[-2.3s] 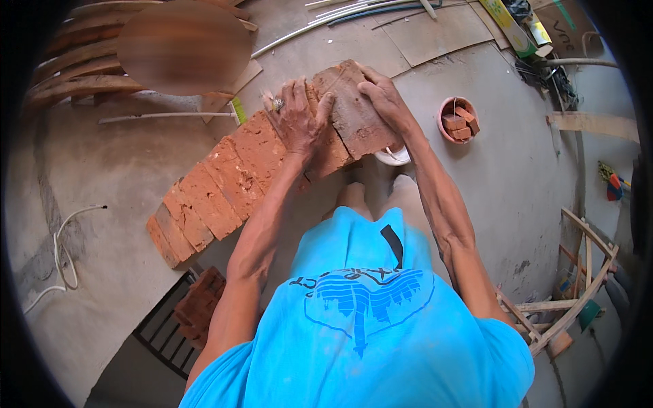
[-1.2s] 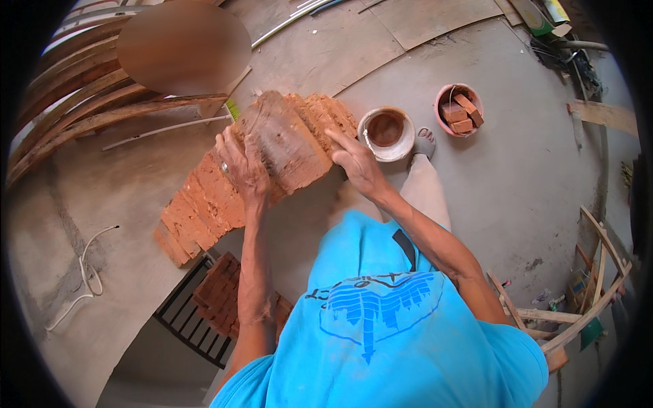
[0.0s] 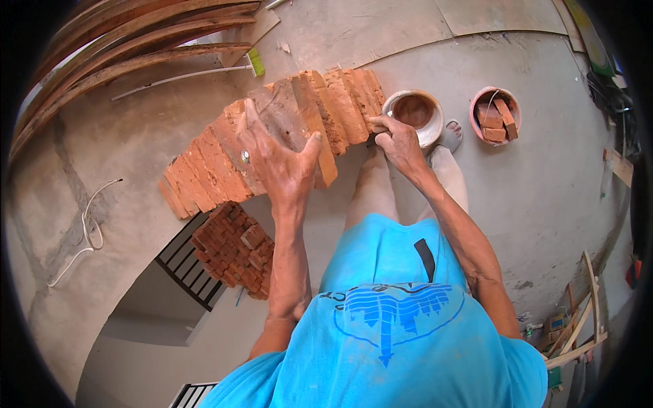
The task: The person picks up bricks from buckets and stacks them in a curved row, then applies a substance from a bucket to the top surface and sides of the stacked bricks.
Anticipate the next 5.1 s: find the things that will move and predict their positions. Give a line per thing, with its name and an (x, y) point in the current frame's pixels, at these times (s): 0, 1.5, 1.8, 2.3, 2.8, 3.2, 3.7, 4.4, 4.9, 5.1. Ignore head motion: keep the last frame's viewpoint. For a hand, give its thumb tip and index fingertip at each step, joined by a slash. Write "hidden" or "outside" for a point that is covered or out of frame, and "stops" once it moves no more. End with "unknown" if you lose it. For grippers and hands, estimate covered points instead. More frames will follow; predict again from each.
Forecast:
grey-faced clay brick: (292, 131) (260, 159) (256, 158) (258, 164) (258, 164) (258, 164) (258, 164) (265, 163) (263, 162) (259, 162)
left hand: (313, 136)/(247, 102) (295, 170)/(257, 137) (290, 165)/(246, 133) (278, 106)/(281, 85) (282, 104)/(286, 83) (284, 102)/(287, 84) (260, 88)/(256, 63) (274, 191)/(226, 156) (269, 185)/(221, 154) (267, 184)/(222, 153)
right hand: (382, 136)/(374, 119) (283, 95)/(282, 84) (289, 89)/(288, 76) (300, 123)/(310, 108) (299, 119)/(314, 108) (302, 116)/(314, 110) (317, 106)/(324, 94) (286, 131)/(279, 115) (285, 135)/(279, 120) (292, 158)/(285, 137)

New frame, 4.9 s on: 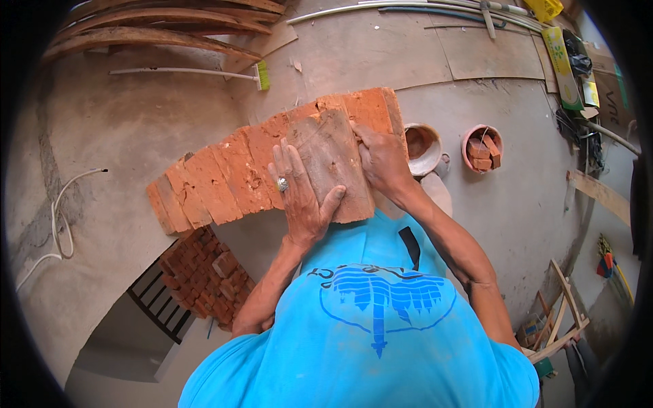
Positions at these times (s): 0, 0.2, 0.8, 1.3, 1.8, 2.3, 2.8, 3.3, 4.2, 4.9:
grey-faced clay brick: (332, 166) (330, 165) (322, 159) (328, 161) (390, 144) (382, 140) (376, 139) (371, 136) (372, 134) (382, 137)
left hand: (345, 190)/(289, 148) (345, 188)/(288, 147) (323, 172)/(283, 140) (332, 175)/(293, 139) (392, 159)/(357, 111) (345, 131)/(314, 99) (331, 115)/(315, 93) (327, 119)/(311, 95) (349, 120)/(313, 92) (333, 118)/(296, 97)
right hand: (361, 142)/(354, 127) (372, 165)/(365, 143) (347, 189)/(359, 165) (357, 190)/(367, 164) (410, 172)/(416, 146) (405, 161)/(412, 145) (401, 144)/(407, 106) (393, 137)/(399, 105) (407, 153)/(407, 103) (473, 173)/(480, 166)

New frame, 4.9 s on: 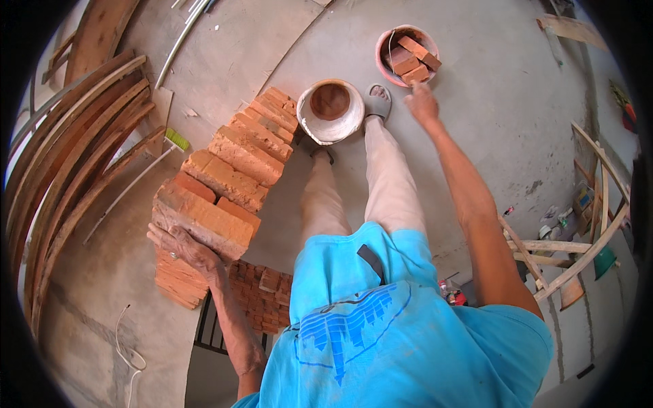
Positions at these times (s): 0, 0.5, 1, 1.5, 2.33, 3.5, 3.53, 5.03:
white-speckled red brick: (419, 52) (413, 48) (414, 48) (449, 71) (210, 203) (168, 239) stops
left hand: (170, 228)/(150, 224) (169, 232)/(153, 221) (168, 252)/(154, 242) (175, 222)/(153, 221) (183, 226)/(157, 224) (206, 245)/(147, 231) (207, 245)/(148, 230) (203, 243)/(140, 229)
right hand: (407, 98)/(413, 82) (422, 62)/(424, 50) (426, 59)/(424, 47) (469, 81)/(464, 61) (258, 201)/(249, 135) (165, 196)/(142, 164) (176, 200)/(154, 161) (416, 92)/(421, 84)

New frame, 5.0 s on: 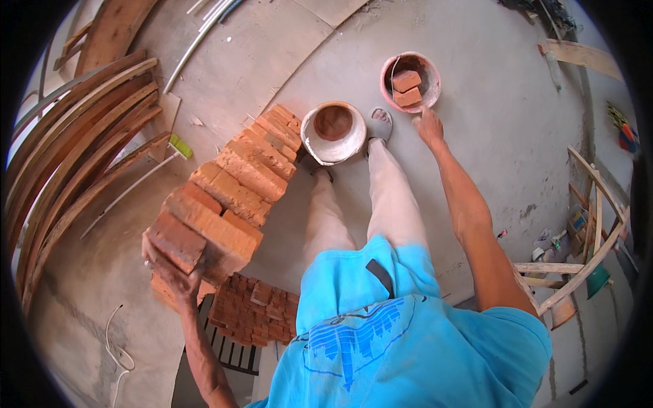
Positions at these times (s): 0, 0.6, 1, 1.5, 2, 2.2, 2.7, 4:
dark purplish brick: (406, 81) (410, 84) (411, 87) (431, 89) (413, 129) (361, 189) (233, 296) (220, 267)
left hand: (207, 254)/(146, 236) (206, 285)/(150, 275) (202, 275)/(146, 264) (205, 256)/(147, 245) (210, 275)/(145, 236) (185, 302)/(149, 276) (212, 306)/(219, 286) (231, 284)/(217, 274)
right hand: (416, 117)/(421, 109) (410, 72)/(424, 77) (413, 77)/(427, 81) (449, 89)/(448, 96) (460, 141)/(449, 141) (422, 204)/(403, 178) (254, 299)/(266, 254) (262, 267)/(229, 251)

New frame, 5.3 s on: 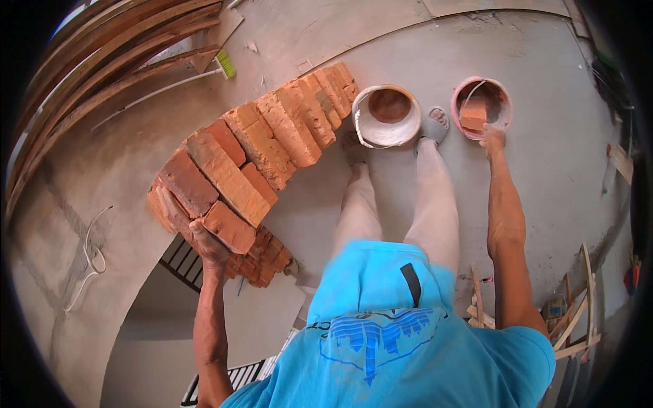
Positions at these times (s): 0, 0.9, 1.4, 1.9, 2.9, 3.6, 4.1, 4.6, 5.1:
plain orange brick: (473, 115) (473, 113) (505, 135) (446, 209) (271, 262) (201, 313) (178, 241) (170, 229) (180, 228)
left hand: (194, 227)/(165, 189) (164, 264)/(174, 239) (198, 224)/(169, 186) (221, 191)/(177, 170) (220, 209)/(201, 200) (208, 315)/(205, 271) (181, 248)/(179, 226) (167, 236)/(158, 200) (175, 233)/(182, 195)
right hand: (484, 123)/(485, 129) (476, 113)/(480, 121) (514, 145)/(515, 142) (482, 240)/(479, 204) (327, 283)/(341, 228) (246, 333)/(241, 269) (217, 222)/(182, 203) (231, 198)/(194, 180) (231, 201)/(193, 182)

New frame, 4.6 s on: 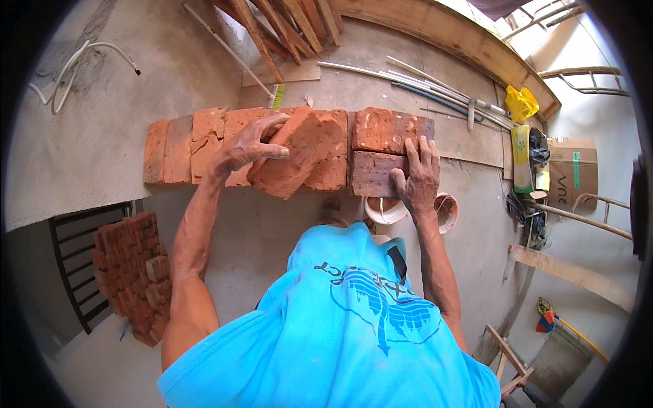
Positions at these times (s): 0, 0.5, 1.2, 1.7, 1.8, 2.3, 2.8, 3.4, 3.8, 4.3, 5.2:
dark purplish brick: (382, 174) (382, 174) (382, 174) (382, 174) (382, 174) (382, 174) (382, 174) (395, 175) (395, 176) (392, 175) (389, 171)
plain orange brick: (294, 153) (298, 164) (310, 157) (314, 164) (314, 165) (313, 168) stops
left hand: (288, 155)/(297, 120) (293, 163)/(320, 141) (306, 180)/(317, 122) (308, 193)/(319, 134) (307, 194)/(320, 135) (306, 193)/(319, 137) (309, 197)/(316, 136) (349, 197)/(366, 137) (351, 193)/(365, 138) (351, 190)/(364, 138) (351, 188)/(364, 136)
right hand: (400, 171)/(410, 140) (400, 172)/(411, 140) (397, 172)/(409, 141) (396, 171)/(409, 141) (396, 171)/(409, 141) (394, 169)/(408, 141) (429, 183)/(447, 166) (429, 164)/(431, 150) (429, 153)/(426, 141) (430, 152)/(425, 137) (410, 207)/(400, 200)

